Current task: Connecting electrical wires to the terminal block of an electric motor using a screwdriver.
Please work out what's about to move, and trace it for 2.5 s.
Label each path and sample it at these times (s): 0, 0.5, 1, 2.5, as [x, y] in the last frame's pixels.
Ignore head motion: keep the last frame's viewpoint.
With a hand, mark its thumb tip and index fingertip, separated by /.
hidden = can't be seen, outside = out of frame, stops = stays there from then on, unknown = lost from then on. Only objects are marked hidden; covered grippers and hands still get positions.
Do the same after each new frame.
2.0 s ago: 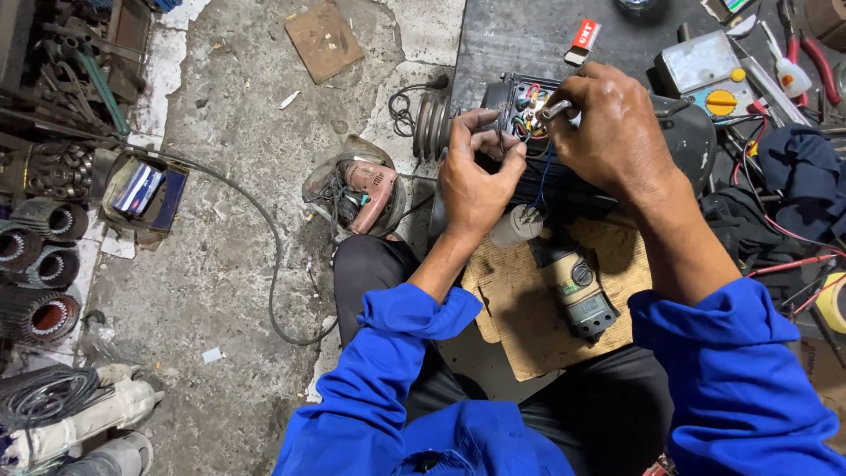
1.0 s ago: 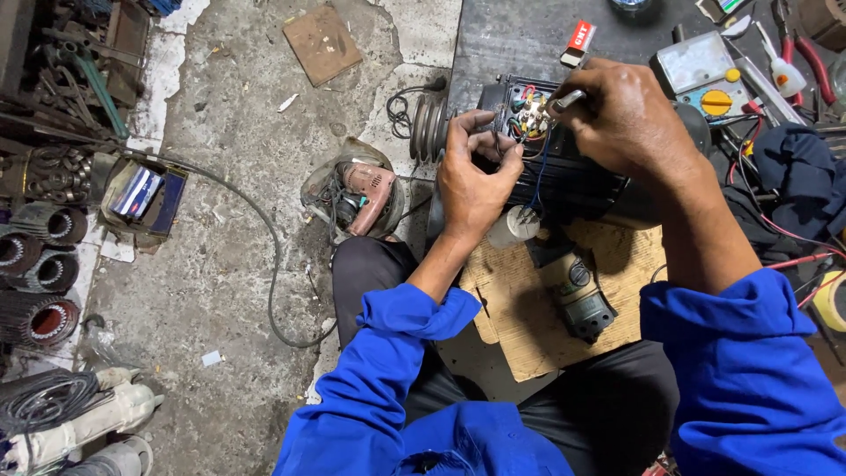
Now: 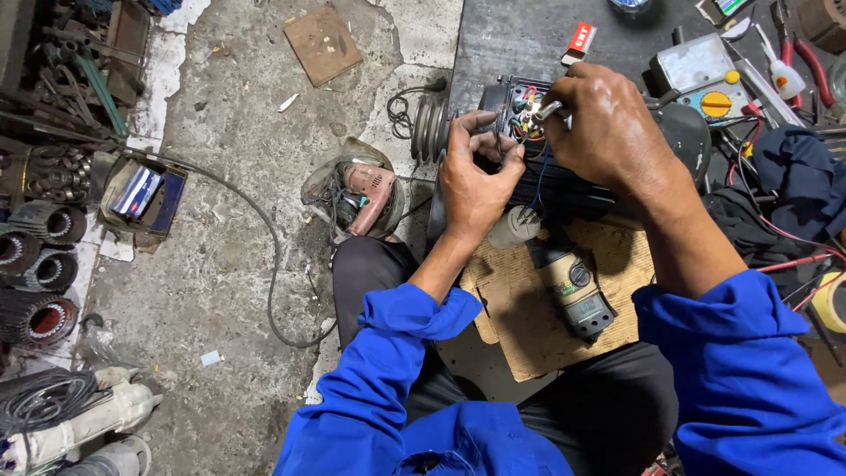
metal socket wrench: [551, 110] [554, 110] [589, 133] [557, 112]
right hand: [557, 117]/[552, 108] [553, 115]/[555, 105] [575, 83]/[598, 83] [551, 120]/[567, 110]

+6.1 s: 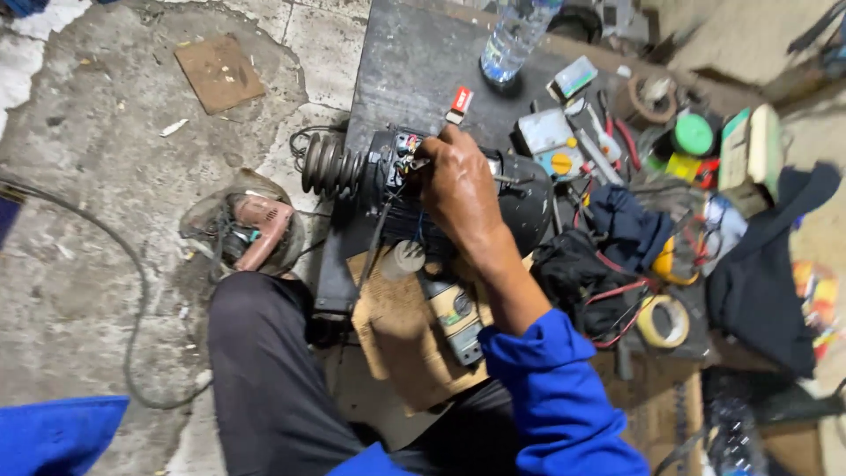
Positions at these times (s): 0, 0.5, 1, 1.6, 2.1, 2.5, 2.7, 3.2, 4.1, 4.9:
black power cable with stripped wires: [386, 209] [386, 209] [386, 209] [391, 192] stops
right hand: [420, 172]/[423, 170] [422, 170]/[417, 169] [448, 157]/[429, 156] [438, 167]/[424, 158] [429, 166]/[423, 160] [433, 167]/[426, 160] [433, 165]/[424, 157] [433, 170]/[424, 163] [424, 159]/[426, 163] [439, 172]/[423, 157]

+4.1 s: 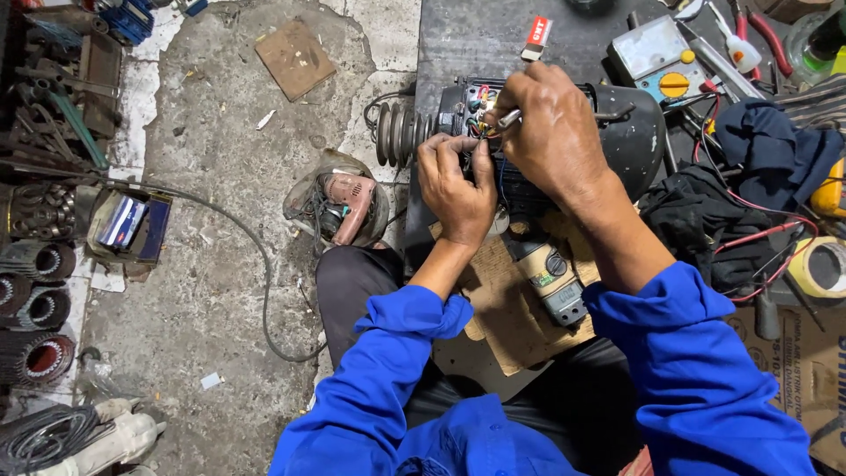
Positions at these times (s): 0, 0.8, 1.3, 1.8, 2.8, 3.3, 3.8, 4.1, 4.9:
metal socket wrench: [509, 119] [506, 120] [507, 120] [508, 116] [505, 119] [503, 122] [507, 118] [534, 125] [546, 165]
black power cable with stripped wires: [472, 148] [472, 147] [470, 147] [472, 148] [472, 147] [473, 147] [473, 147] [471, 144] [471, 127]
left hand: [480, 145]/[471, 146] [479, 146]/[471, 147] [479, 147]/[471, 147] [480, 146]/[471, 146] [480, 146]/[470, 146] [479, 146]/[470, 145] [480, 146]/[470, 146] [479, 142]/[470, 145] [475, 126]/[473, 127]
right hand: [503, 109]/[506, 114] [522, 121]/[502, 107] [529, 113]/[499, 114] [504, 122]/[499, 106] [522, 113]/[506, 110] [521, 114]/[493, 118] [528, 98]/[507, 107] [551, 119]/[517, 106] [557, 158]/[533, 146]

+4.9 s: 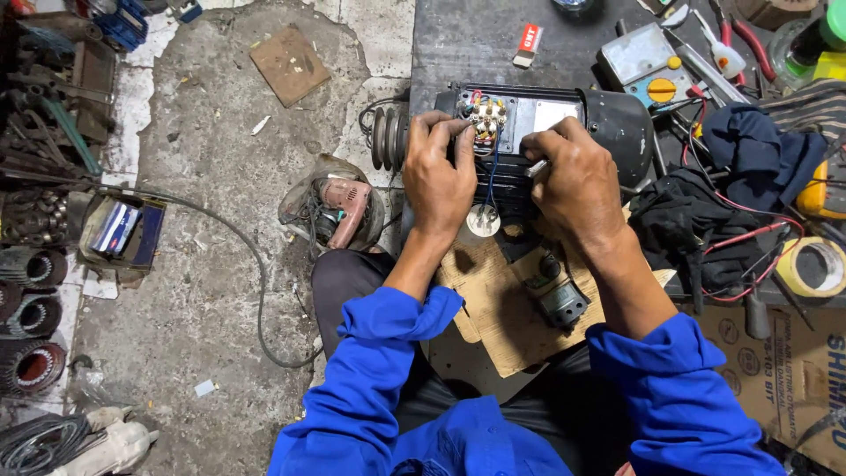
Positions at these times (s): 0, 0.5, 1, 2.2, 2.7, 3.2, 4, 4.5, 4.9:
metal socket wrench: [538, 167] [538, 166] [538, 164] [556, 172] [566, 164] [560, 166] [503, 134] [519, 123] [516, 121]
black power cable with stripped wires: [464, 130] [468, 127] [468, 122] [482, 151] [479, 166] [468, 171] [477, 146] [463, 132] [472, 134]
left hand: [468, 129]/[466, 130] [471, 126]/[471, 126] [471, 120]/[471, 120] [472, 154]/[473, 148] [470, 170]/[459, 151] [441, 171]/[456, 161] [479, 147]/[477, 140] [463, 135]/[464, 130] [469, 139]/[473, 132]
right hand: [549, 160]/[525, 148] [549, 161]/[524, 146] [546, 156]/[522, 146] [523, 159]/[510, 147] [510, 156]/[510, 149] [510, 153]/[511, 150] [521, 130]/[495, 131] [537, 128]/[492, 115] [478, 130]/[482, 130]

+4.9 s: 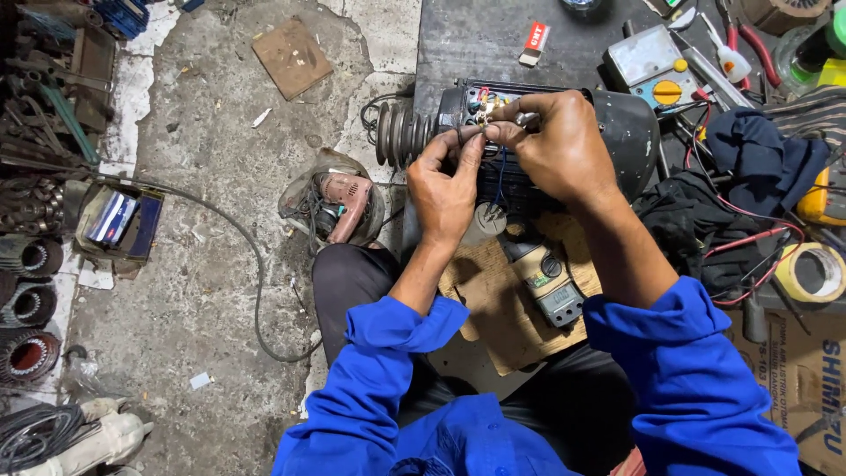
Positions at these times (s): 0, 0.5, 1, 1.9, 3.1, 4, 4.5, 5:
metal socket wrench: [526, 119] [504, 114] [509, 136] [527, 120] [505, 111] [492, 147] [506, 130] [509, 139]
left hand: [478, 136]/[482, 130] [472, 129]/[472, 120] [471, 132]/[477, 124] [481, 140]/[484, 128] [469, 124]/[471, 116] stops
right hand: [487, 127]/[491, 128] [515, 114]/[498, 109] [508, 133]/[492, 102] [503, 121]/[499, 123] [499, 116]/[495, 108] [503, 128]/[493, 137] [493, 131]/[479, 123] [506, 137]/[487, 126]

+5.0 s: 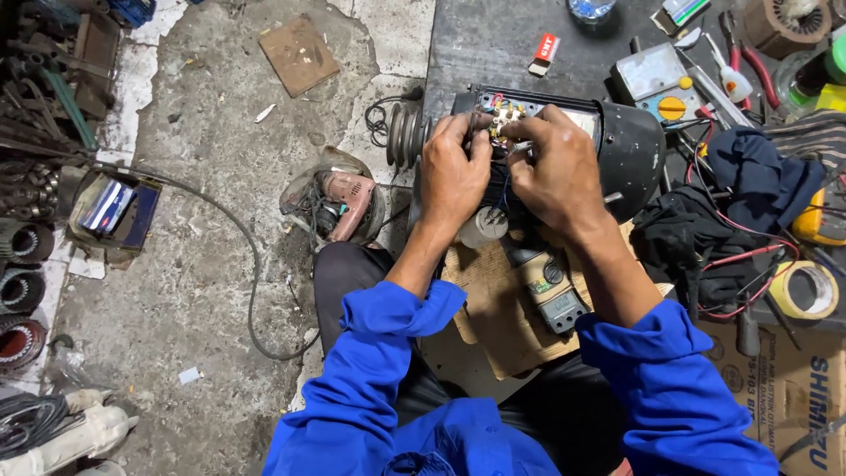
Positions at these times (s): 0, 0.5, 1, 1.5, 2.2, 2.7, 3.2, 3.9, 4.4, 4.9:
metal socket wrench: [522, 145] [521, 141] [557, 118] [525, 125] [542, 119] [599, 252] [603, 248] [505, 136] [511, 137] [514, 137]
right hand: [520, 144]/[502, 132] [521, 145]/[495, 133] [543, 117]/[526, 97] [543, 119]/[508, 112] [551, 107]/[523, 103] [597, 265]/[591, 240] [605, 262]/[603, 236] [513, 116]/[516, 117] [519, 127]/[512, 114] [505, 122]/[512, 114]

